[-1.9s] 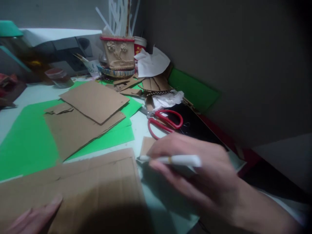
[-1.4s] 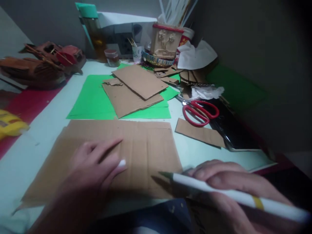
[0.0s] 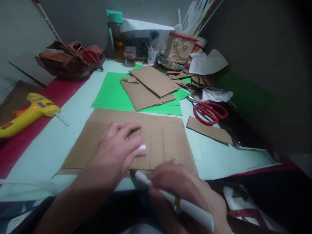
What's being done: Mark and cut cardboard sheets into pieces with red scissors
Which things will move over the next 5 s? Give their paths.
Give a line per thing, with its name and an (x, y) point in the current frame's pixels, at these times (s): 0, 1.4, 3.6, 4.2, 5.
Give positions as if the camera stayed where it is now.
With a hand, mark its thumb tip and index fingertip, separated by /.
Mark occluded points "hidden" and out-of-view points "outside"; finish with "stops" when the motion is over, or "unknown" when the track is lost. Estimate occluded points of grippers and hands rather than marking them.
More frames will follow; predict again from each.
white pen with gold band: (171, 198) (303, 213) (258, 196) (311, 203) (169, 134)
left hand: (143, 145)/(136, 153) (135, 146)/(136, 148) (137, 146)/(136, 149) (137, 148)/(136, 148) (138, 148)/(145, 151)
right hand: (154, 192)/(151, 192) (250, 197)/(267, 197) (223, 184)/(225, 190) (263, 189)/(271, 192) (171, 149)/(149, 143)

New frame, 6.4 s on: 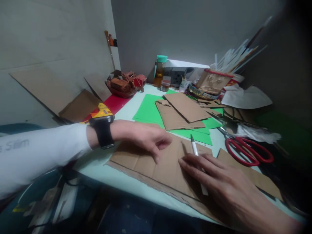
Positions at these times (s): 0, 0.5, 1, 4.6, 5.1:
white pen with gold band: (198, 164) (171, 170) (133, 180) hidden (215, 160)
left hand: (160, 164)/(159, 148) (157, 164)/(158, 147) (156, 159)/(158, 147) (161, 158)/(157, 151) (163, 135)/(161, 141)

